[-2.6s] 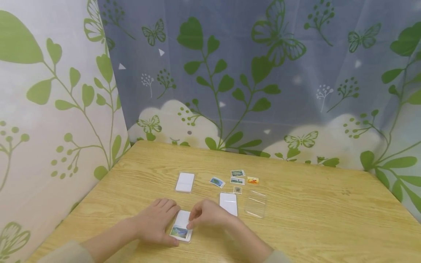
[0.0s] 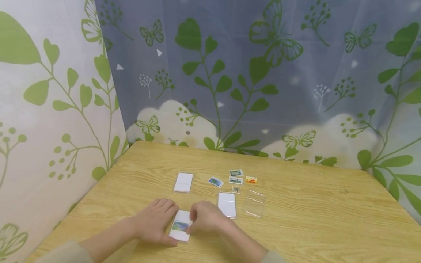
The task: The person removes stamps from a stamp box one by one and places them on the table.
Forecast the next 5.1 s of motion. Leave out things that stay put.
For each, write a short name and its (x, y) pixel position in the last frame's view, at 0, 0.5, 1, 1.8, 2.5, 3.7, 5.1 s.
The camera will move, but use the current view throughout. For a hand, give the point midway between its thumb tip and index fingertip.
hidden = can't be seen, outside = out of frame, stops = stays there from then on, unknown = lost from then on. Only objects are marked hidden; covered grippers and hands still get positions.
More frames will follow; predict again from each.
blue-green landscape stamp: (180, 226) (183, 221) (183, 220) (184, 218) (185, 215) (186, 211) (227, 176)
right hand: (191, 222) (194, 214) (193, 215) (194, 212) (193, 212) (197, 206) (234, 177)

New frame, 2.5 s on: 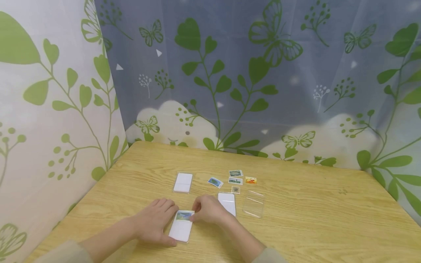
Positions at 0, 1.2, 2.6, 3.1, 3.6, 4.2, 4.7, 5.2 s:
blue-green landscape stamp: (185, 216) (186, 212) (226, 176) (248, 174) (263, 182) (267, 189) stops
right hand: (193, 212) (197, 206) (234, 177) (253, 176) (268, 182) (272, 187) (272, 187) (267, 177)

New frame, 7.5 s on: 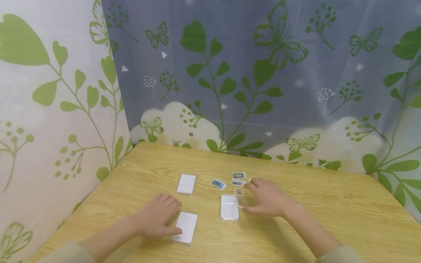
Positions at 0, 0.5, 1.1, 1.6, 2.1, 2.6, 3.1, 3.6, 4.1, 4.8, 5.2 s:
clear plastic box lid: (243, 197) (211, 210) (187, 225) stops
left hand: (184, 213) (186, 206) (184, 211) (184, 214) (182, 216) (182, 219) stops
right hand: (242, 193) (213, 207) (193, 216) (187, 219) (187, 219) (188, 222) (188, 223) (188, 225) (189, 224) stops

